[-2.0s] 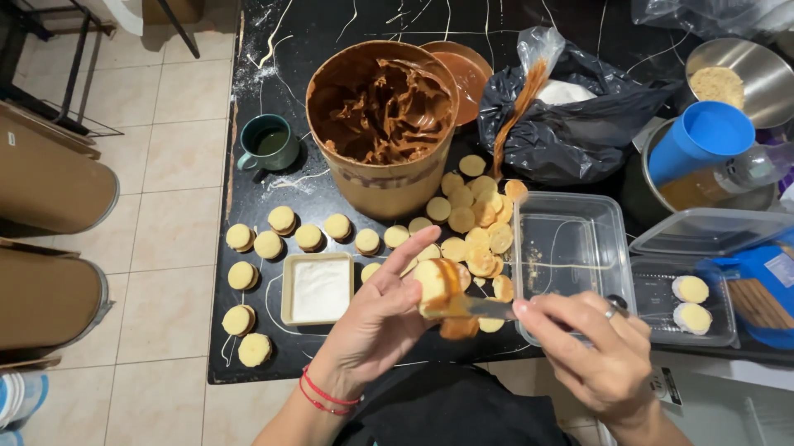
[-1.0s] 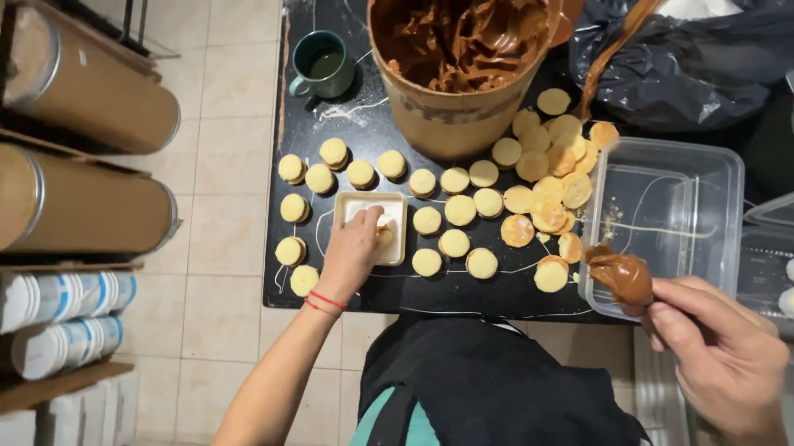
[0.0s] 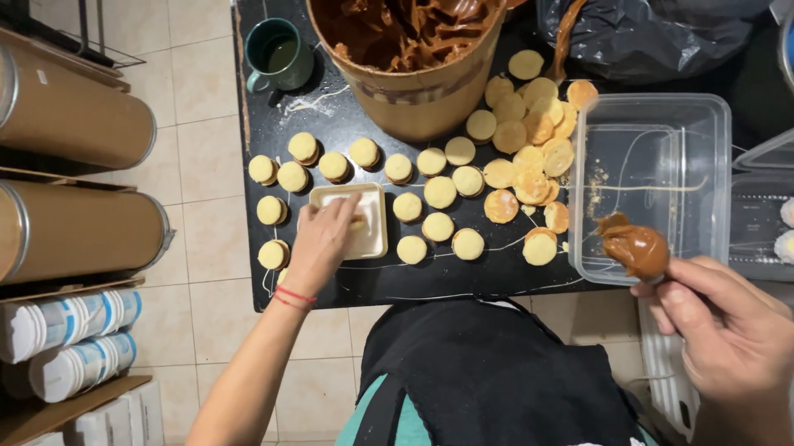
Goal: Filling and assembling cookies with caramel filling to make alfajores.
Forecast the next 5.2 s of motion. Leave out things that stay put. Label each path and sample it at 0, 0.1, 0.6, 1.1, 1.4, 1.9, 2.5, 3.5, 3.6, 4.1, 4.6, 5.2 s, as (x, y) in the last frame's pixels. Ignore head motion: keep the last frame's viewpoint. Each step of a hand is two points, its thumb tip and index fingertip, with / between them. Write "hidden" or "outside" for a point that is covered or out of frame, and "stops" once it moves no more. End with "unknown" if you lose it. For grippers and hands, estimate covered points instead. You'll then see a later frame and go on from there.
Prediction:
table knife: (653, 273) (665, 273) (703, 277) outside outside outside outside (750, 322) (750, 321) (693, 285) (595, 217) (607, 246)
caramel-filled sandwich cookie: (354, 222) (355, 221) (359, 219) (409, 195) (686, 220) outside (774, 237) (762, 236) stops
round pale cookie: hidden hidden hidden hidden hidden hidden hidden hidden hidden (526, 145) (545, 202) (553, 237)
left hand: (344, 225)/(357, 191) (344, 229)/(354, 197) (357, 233)/(365, 193) (418, 209)/(418, 159) (665, 230)/(705, 184) outside (756, 238)/(780, 208) (572, 196)/(565, 174) (573, 159)/(577, 135) (533, 150)/(529, 131) (517, 186)/(549, 195) (516, 219)/(560, 220)
right hand: (672, 284)/(655, 257) (683, 283)/(665, 254) (724, 289)/(707, 263) outside outside outside outside (746, 350)/(750, 327) (745, 351)/(749, 331) (701, 309)/(702, 281) (623, 255)/(619, 219) (626, 278)/(628, 246)

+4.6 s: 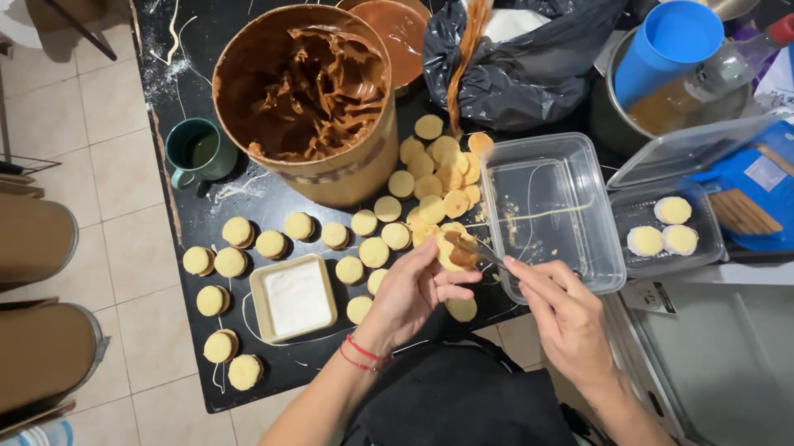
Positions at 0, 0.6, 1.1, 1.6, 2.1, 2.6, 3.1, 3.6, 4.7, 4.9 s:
table knife: (494, 259) (504, 285) (504, 289) (513, 299) (525, 312) (557, 307) (512, 308) (516, 262) (326, 93) (299, 68)
round pale cookie: (455, 250) (459, 286) (454, 288) (457, 296) (445, 292) (431, 289) (430, 288) (366, 283) (282, 316) (267, 297)
left hand: (428, 241)/(458, 243) (422, 277)/(464, 268) (430, 299)/(465, 278) (437, 312)/(468, 261) (422, 310)/(452, 255) (410, 312)/(430, 250) (424, 322)/(425, 253) (338, 311)/(367, 245) (285, 342)/(270, 294) (272, 325)/(253, 280)
right hand: (524, 287)/(511, 258) (527, 309)/(518, 283) (530, 316)/(519, 290) (549, 324)/(530, 299) (559, 336)/(539, 315) (599, 337)/(566, 309) (567, 334)/(526, 301) (571, 292)/(528, 260) (297, 76)/(307, 85) (323, 47)/(323, 45)

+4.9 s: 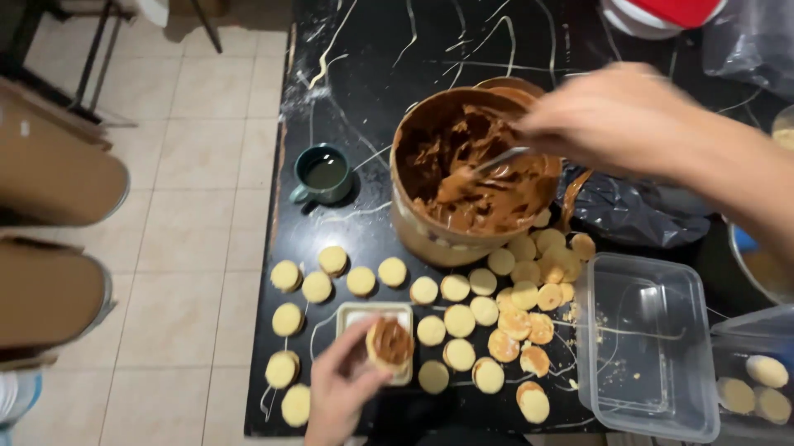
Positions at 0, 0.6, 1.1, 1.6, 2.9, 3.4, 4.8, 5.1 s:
table knife: (511, 154) (622, 381) (689, 444) (713, 418) (576, 306) (557, 366) outside outside
round pale cookie: (390, 344) (505, 397) (523, 439) (511, 398) (471, 366) (504, 396) outside (600, 436)
round pale cookie: hidden hidden hidden hidden (531, 319) (510, 388) (578, 438) (577, 423)
left hand: (390, 377)/(378, 322) (504, 436)/(500, 352) outside/(528, 378) (500, 436)/(513, 353) (465, 391)/(458, 342) (498, 421)/(495, 358) (581, 438)/(594, 382) (589, 433)/(578, 369)
right hand: (551, 148)/(542, 143) (666, 398)/(643, 368) outside/(718, 430) outside/(724, 438) (543, 323)/(549, 321) (529, 394)/(542, 375) outside outside

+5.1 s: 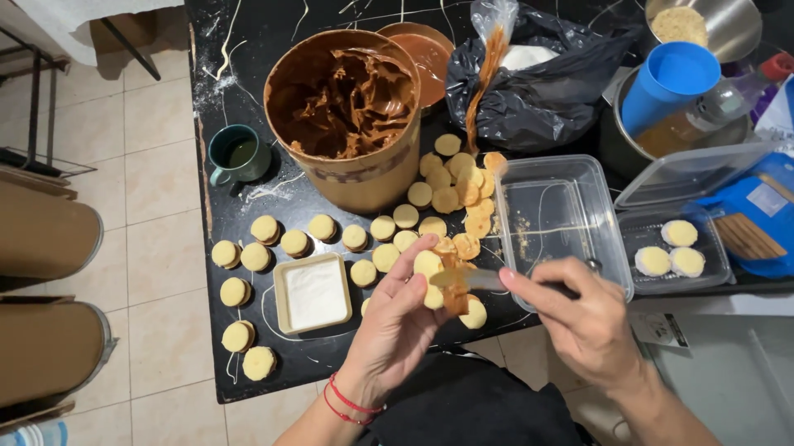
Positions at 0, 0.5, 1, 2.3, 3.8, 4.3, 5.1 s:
table knife: (500, 281) (493, 283) (506, 257) (498, 283) (508, 302) (509, 276) (500, 278)
round pale cookie: (450, 284) (446, 279) (450, 284) (469, 284) (454, 289) (450, 277) (437, 266)
round pale cookie: (429, 279) (426, 275) (431, 278) (449, 285) (433, 289) (430, 278) (423, 266)
left hand: (424, 277)/(436, 238) (421, 277)/(431, 234) (417, 271)/(451, 236) (435, 279)/(467, 231) (419, 280)/(447, 235) (422, 273)/(445, 225) (412, 266)/(427, 230)
right hand: (537, 298)/(506, 271) (527, 294)/(503, 270) (537, 278)/(518, 261) (515, 294)/(503, 282) (528, 314)/(519, 294) (538, 291)/(522, 272) (530, 298)/(510, 275)

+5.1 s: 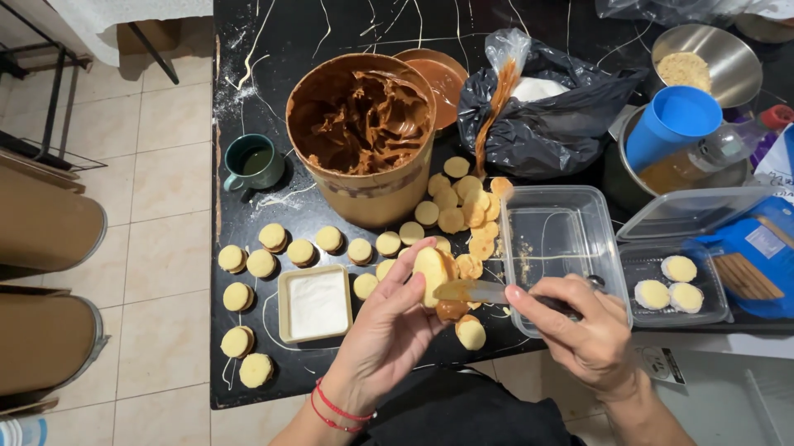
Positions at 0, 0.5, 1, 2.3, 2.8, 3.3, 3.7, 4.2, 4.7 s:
table knife: (502, 294) (499, 285) (437, 341) (465, 314) (476, 312) (493, 312) (569, 320) (730, 389) (710, 355)
round pale cookie: (443, 278) (438, 292) (350, 287) (325, 300) (330, 303) (345, 291) (359, 280) (518, 269) (659, 260)
round pale cookie: (429, 276) (425, 292) (343, 288) (320, 299) (325, 301) (341, 290) (355, 279) (517, 268) (660, 259)
left hand: (419, 274)/(434, 243) (419, 289)/(432, 244) (343, 298)/(340, 262) (320, 301)/(325, 282) (323, 314)/(334, 276) (321, 318)/(329, 277) (377, 286)/(365, 241) (650, 267)/(675, 265) (650, 250)/(668, 248)
right hand: (531, 315)/(513, 290) (532, 300)/(510, 277) (474, 360)/(440, 334) (484, 328)/(470, 306) (495, 327)/(482, 306) (514, 323)/(500, 302) (580, 348)/(575, 324) (724, 408)/(724, 390) (709, 377)/(712, 363)

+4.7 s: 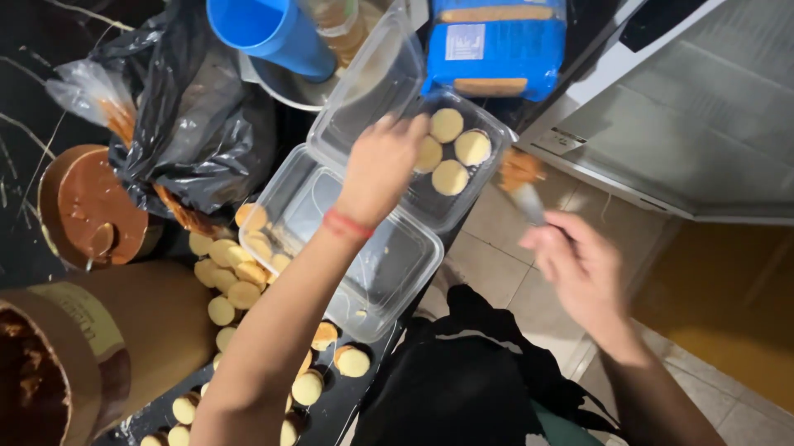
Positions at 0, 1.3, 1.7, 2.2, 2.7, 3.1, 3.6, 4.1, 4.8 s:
table knife: (535, 211) (407, 270) (418, 299) (423, 303) (416, 301) (394, 316) (310, 378) (306, 430) outside
round golden cookie: hidden hidden hidden hidden hidden (268, 284) (274, 395) (251, 431) outside
left hand: (412, 151)/(421, 135) outside (261, 319)/(242, 307) (275, 288)/(261, 281) (276, 293)/(275, 291) (279, 294)/(276, 287) (264, 429)/(272, 363) outside/(238, 399) outside/(185, 444)
right hand: (547, 237)/(541, 215) (421, 288)/(406, 276) (438, 318)/(425, 311) (442, 324)/(432, 315) (435, 321)/(425, 312) (420, 336)/(404, 308) (342, 384)/(315, 376) (344, 428)/(308, 426) outside

